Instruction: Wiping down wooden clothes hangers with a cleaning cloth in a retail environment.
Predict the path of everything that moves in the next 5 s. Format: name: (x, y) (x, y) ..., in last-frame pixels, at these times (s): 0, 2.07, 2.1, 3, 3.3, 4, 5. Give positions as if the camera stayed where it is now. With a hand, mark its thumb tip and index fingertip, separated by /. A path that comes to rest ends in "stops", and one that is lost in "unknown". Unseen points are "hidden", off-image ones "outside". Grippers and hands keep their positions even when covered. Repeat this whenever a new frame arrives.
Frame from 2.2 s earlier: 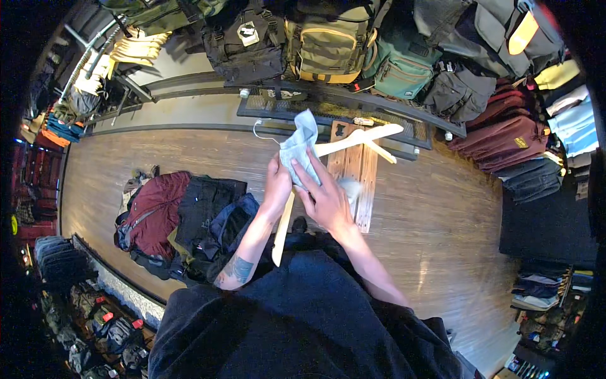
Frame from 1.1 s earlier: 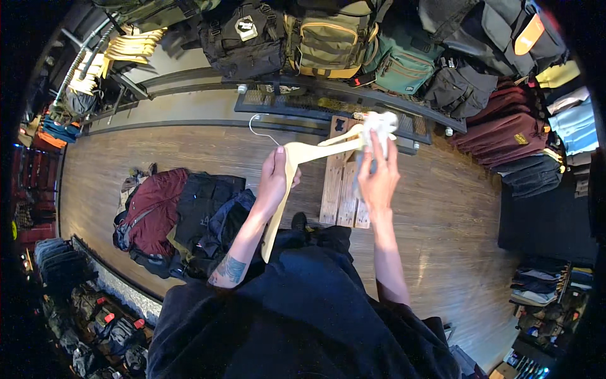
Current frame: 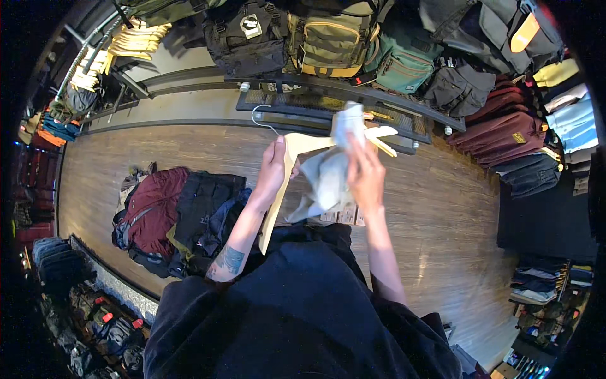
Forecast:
light blue-grey cleaning cloth: (335, 161) (335, 170) (345, 166) (384, 137) (317, 145) (324, 150) (303, 145)
pale wooden hanger with metal hook: (295, 144) (299, 147) (299, 147) (305, 147) (308, 156) (312, 162) (299, 160)
left hand: (281, 137)/(296, 147) (286, 142)/(299, 149) (286, 141)/(299, 148) (292, 140)/(305, 149) (297, 143)/(308, 151) (303, 148)/(314, 157) (295, 157)/(309, 152)
right hand: (351, 155)/(350, 134) (347, 158)/(342, 137) (360, 154)/(356, 133) (379, 152)/(380, 131) (327, 174)/(319, 150) (327, 176)/(322, 153) (321, 172)/(305, 155)

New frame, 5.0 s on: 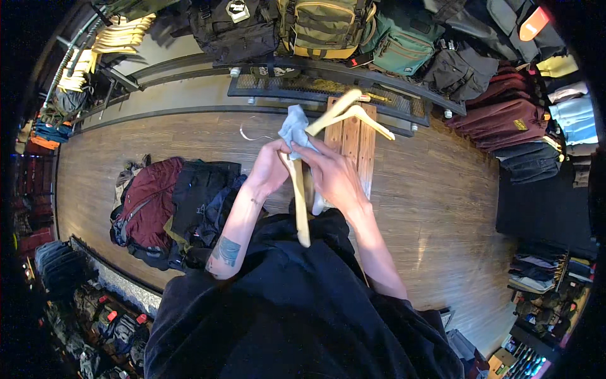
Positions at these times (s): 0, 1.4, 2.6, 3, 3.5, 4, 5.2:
light blue-grey cleaning cloth: (296, 133) (360, 143) (312, 145) (361, 156) (349, 159) (313, 149) (368, 154)
pale wooden hanger with metal hook: (293, 148) (271, 148) (288, 149) (297, 153) (292, 155) (293, 153) (290, 149)
left hand: (288, 145)/(303, 139) (249, 147)/(257, 125) (273, 148)/(298, 129) (276, 149)/(290, 128) (272, 151)/(286, 133) (282, 149)/(297, 136) (273, 144)/(284, 126)
right hand: (316, 161)/(299, 144) (363, 168)/(356, 135) (315, 175)/(308, 154) (354, 170)/(354, 152) (351, 171)/(352, 153) (316, 172)/(313, 151) (363, 163)/(365, 148)

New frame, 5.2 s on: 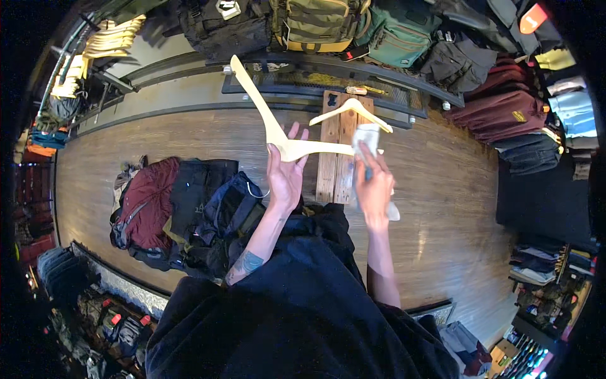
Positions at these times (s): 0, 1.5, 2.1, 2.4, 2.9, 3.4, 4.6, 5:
light blue-grey cleaning cloth: (365, 150) (369, 154) (348, 152) (317, 152) (371, 169) (363, 187) (361, 171) (361, 171)
pale wooden hanger with metal hook: (285, 148) (286, 144) (274, 149) (296, 153) (289, 151) (314, 151) (360, 106) (349, 102)
left hand: (267, 144)/(279, 124) (264, 143)/(282, 124) (252, 148)/(269, 128) (274, 150)/(297, 136) (264, 149)/(288, 136) (315, 157)/(296, 141) (333, 121)/(331, 110) (322, 118)/(317, 114)
right hand: (360, 160)/(361, 144) (360, 167)/(361, 152) (342, 169)/(342, 154) (318, 177)/(312, 157) (373, 183)/(372, 164) (371, 189)/(374, 172) (375, 132)/(374, 128) (368, 123)/(367, 117)

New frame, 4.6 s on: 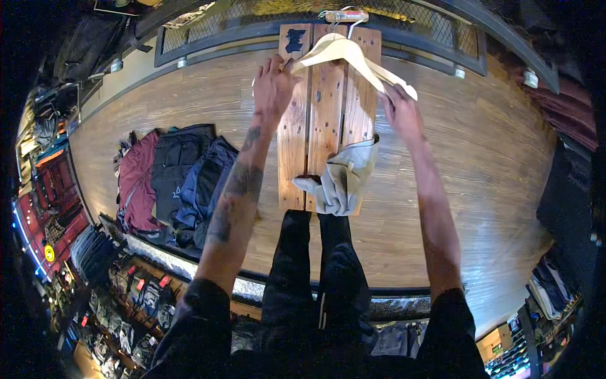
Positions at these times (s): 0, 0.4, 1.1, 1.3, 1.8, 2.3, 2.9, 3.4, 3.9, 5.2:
light blue-grey cleaning cloth: (343, 177) (343, 177) (343, 177) (343, 177) (343, 177) (321, 195) (189, 246) (95, 235) (49, 126) (85, 244)
pale wooden hanger with metal hook: (341, 49) (327, 40) (335, 47) (334, 46) (329, 48) stops
left hand: (298, 78)/(292, 60) (290, 69)/(282, 62) (315, 72)/(306, 60) (311, 71)/(305, 60) (306, 105)/(299, 85) (281, 217)/(265, 197) (177, 250)/(161, 242) (105, 230)/(99, 225) (72, 193)/(69, 192) (98, 251)/(92, 245)
right hand: (381, 95)/(381, 86) (372, 76)/(371, 63) (369, 78)/(374, 65) (367, 75)/(372, 61) (344, 164)/(350, 137) (339, 197)/(342, 188) (187, 208)/(192, 194) (76, 208)/(80, 198) (38, 125)/(36, 115) (73, 225)/(70, 217)

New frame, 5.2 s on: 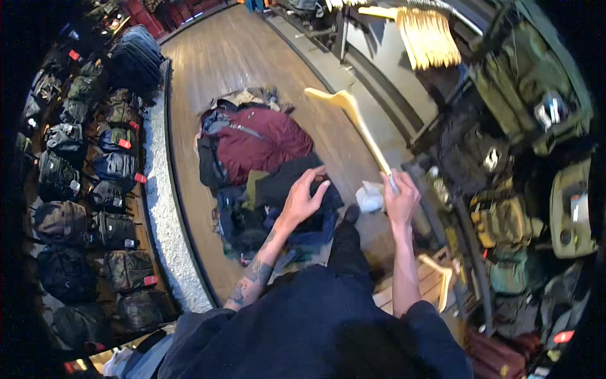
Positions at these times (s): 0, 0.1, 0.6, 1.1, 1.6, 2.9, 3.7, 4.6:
light blue-grey cleaning cloth: (372, 195) (360, 238) (367, 299) (386, 287) (363, 293) (382, 296) (420, 304) (418, 313)
pale wooden hanger with metal hook: (346, 101) (318, 147) (305, 223) (337, 256) (333, 268) (347, 270) (389, 278) (396, 284)
left hand: (327, 184)/(324, 169) (324, 198)/(312, 174) (308, 229)/(315, 228) (329, 253)/(346, 254) (320, 255)/(337, 268) (336, 255)/(353, 264) (382, 269)/(386, 275) (389, 275)/(392, 282)
right hand: (386, 177)/(392, 173) (372, 215)/(377, 208) (386, 286)/(396, 277) (398, 286)/(396, 280) (382, 286)/(387, 273) (420, 291)/(432, 274) (429, 300)/(446, 284) (396, 306)/(405, 290)

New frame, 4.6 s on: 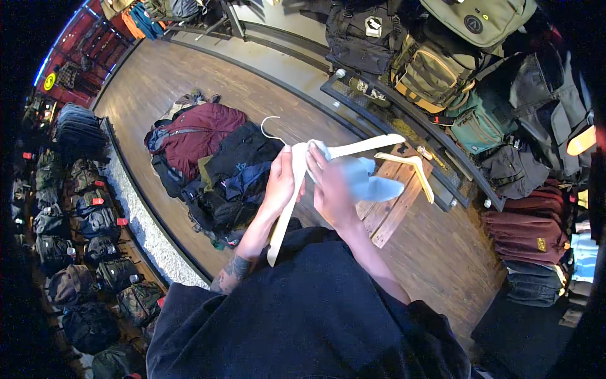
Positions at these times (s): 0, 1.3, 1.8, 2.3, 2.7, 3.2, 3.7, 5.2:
light blue-grey cleaning cloth: (352, 177) (361, 160) (334, 177) (316, 163) (344, 174) (315, 165) (324, 168) (322, 164)
pale wooden hanger with metal hook: (302, 153) (284, 153) (276, 157) (279, 155) (276, 156) (266, 158) stops
left hand: (287, 147)/(305, 158) (266, 148)/(288, 157) (257, 150)/(282, 158) (262, 148)/(285, 157) (260, 150)/(281, 156) (250, 153)/(273, 160) (255, 151)/(278, 157) (249, 153)/(273, 155)
right hand: (325, 182)/(313, 154) (343, 161)/(331, 135) (370, 151)/(360, 125) (312, 175)/(295, 148) (365, 150)/(357, 123) (339, 158)/(324, 130) (298, 177)/(281, 152) (299, 174)/(278, 153)

